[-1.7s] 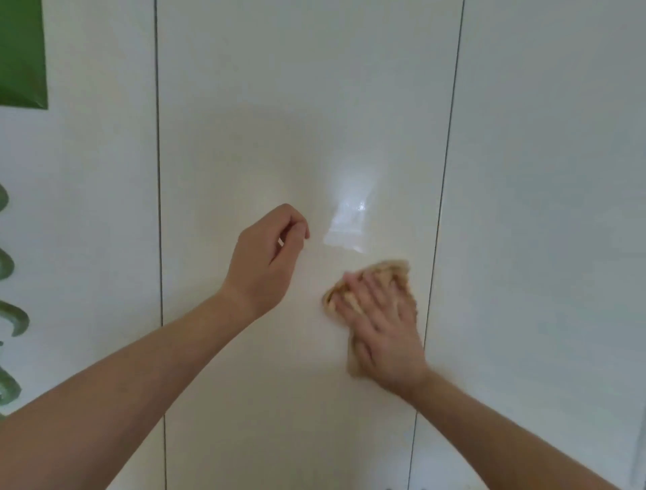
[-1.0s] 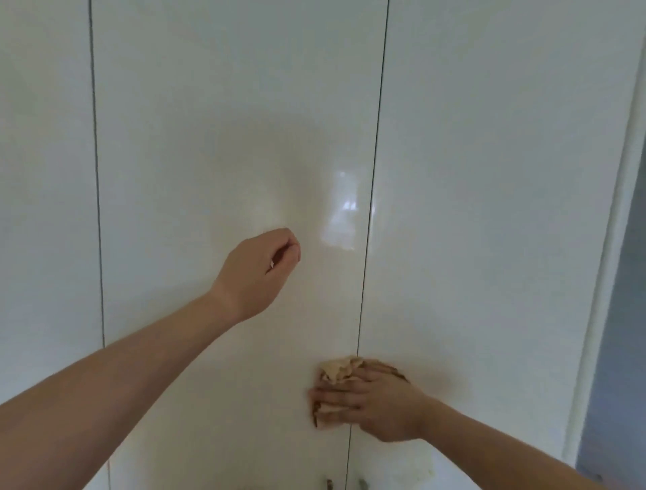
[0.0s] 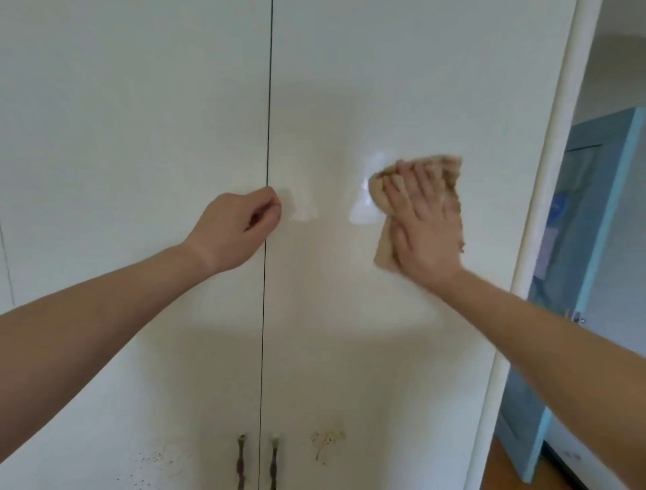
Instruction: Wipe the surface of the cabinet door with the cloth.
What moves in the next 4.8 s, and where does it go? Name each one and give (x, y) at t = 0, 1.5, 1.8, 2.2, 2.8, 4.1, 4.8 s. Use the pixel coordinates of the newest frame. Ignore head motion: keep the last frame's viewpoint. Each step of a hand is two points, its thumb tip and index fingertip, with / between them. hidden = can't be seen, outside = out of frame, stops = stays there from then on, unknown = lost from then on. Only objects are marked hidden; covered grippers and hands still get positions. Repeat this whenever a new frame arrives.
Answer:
tan striped cloth: (418, 207) (371, 322) (324, 270) (248, 294) (153, 347) (81, 326) (20, 418)
left hand: (273, 207)/(270, 219) (309, 261)/(309, 276) (227, 247)/(226, 262) (143, 286)/(140, 301) (67, 303)/(64, 320) outside/(0, 327) outside
right hand: (399, 222)/(390, 180) (367, 346)/(338, 319) (302, 273)/(321, 235) (249, 314)/(230, 280) (154, 364)/(113, 351) (67, 354)/(44, 332) outside

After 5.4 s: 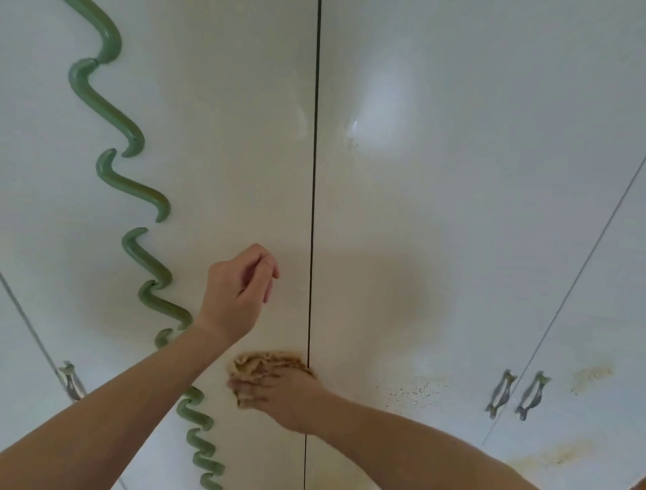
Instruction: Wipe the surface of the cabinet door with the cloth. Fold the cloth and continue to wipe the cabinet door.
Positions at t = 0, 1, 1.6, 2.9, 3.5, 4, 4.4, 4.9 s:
tan striped cloth: (268, 376) (482, 294) (568, 342) outside outside outside outside outside
left hand: (267, 257)/(273, 279) (462, 261)/(455, 279) (585, 279)/(578, 297) outside outside outside outside outside
right hand: (264, 402)/(237, 396) (476, 319)/(440, 299) (584, 364)/(541, 355) outside outside outside outside outside

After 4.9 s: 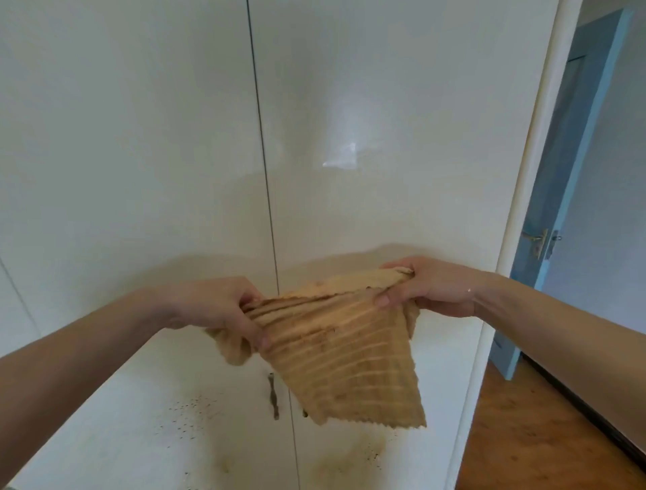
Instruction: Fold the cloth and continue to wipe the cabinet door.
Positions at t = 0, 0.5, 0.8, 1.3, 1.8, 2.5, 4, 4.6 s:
tan striped cloth: (338, 343) (257, 387) (238, 391) (242, 403) (190, 418) (160, 319) (199, 406) (217, 486)
left hand: (272, 345)/(266, 338) (169, 336)/(163, 275) (138, 332)/(150, 287) (146, 351)/(148, 350) (96, 392)/(108, 393) (93, 302)/(97, 290) (189, 416)/(180, 390) outside/(199, 468)
right hand: (377, 307)/(366, 294) (337, 308)/(343, 293) (342, 335)/(340, 309) (323, 351)/(318, 354) (271, 363)/(266, 369) (230, 278)/(225, 267) (223, 397)/(229, 375) (233, 478)/(236, 454)

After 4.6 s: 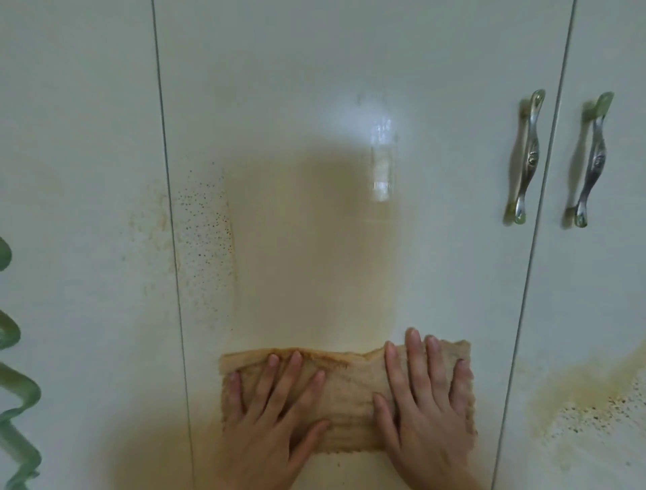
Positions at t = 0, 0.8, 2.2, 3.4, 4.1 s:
tan striped cloth: (348, 401) (193, 178) (402, 351) outside outside
left hand: (318, 419)/(315, 364) (154, 183)/(126, 123) (381, 354)/(380, 301) outside outside
right hand: (381, 389)/(391, 339) (211, 167)/(217, 98) (451, 352)/(461, 303) outside outside

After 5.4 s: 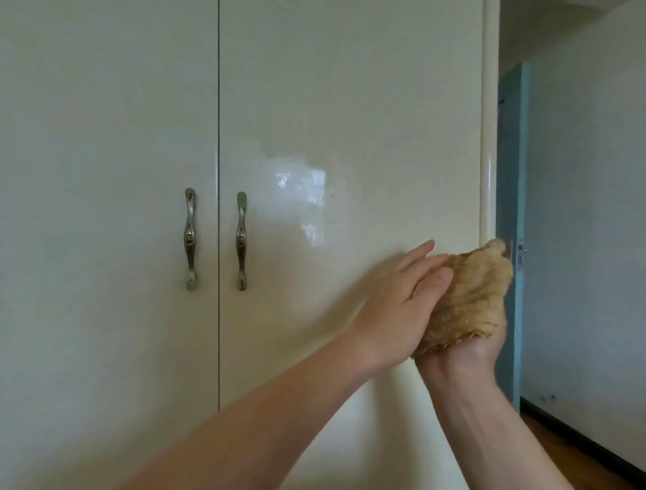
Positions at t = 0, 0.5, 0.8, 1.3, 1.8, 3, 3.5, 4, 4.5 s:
tan striped cloth: (464, 298) (378, 182) (368, 307) (380, 462) outside outside outside outside outside
left hand: (442, 268)/(445, 249) (208, 188)/(230, 201) (180, 221)/(198, 233) (282, 316)/(291, 328) (361, 401)/(366, 413) outside outside outside outside

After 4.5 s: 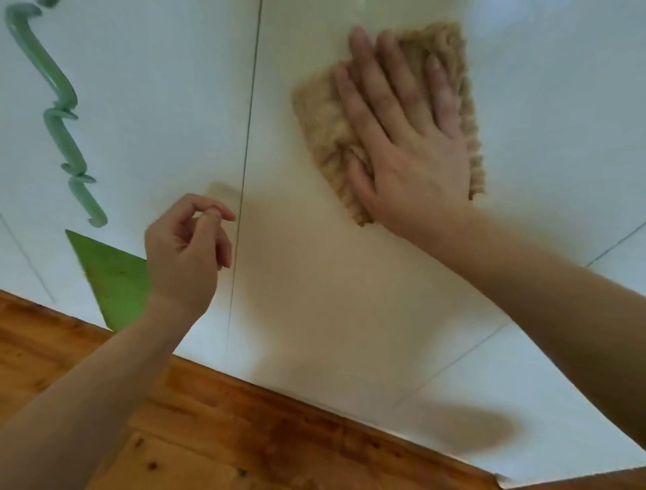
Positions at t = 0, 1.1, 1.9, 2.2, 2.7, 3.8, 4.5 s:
tan striped cloth: (389, 123) (245, 316) (216, 122) (308, 176) (543, 127) outside hidden
left hand: (208, 212)/(229, 220) (110, 273)/(136, 277) (82, 232)/(114, 232) (178, 165)/(204, 174) outside unknown
right hand: (353, 136)/(353, 60) (236, 336)/(202, 319) (189, 136)/(157, 63) (278, 206)/(245, 164) (511, 146)/(463, 104) outside unknown

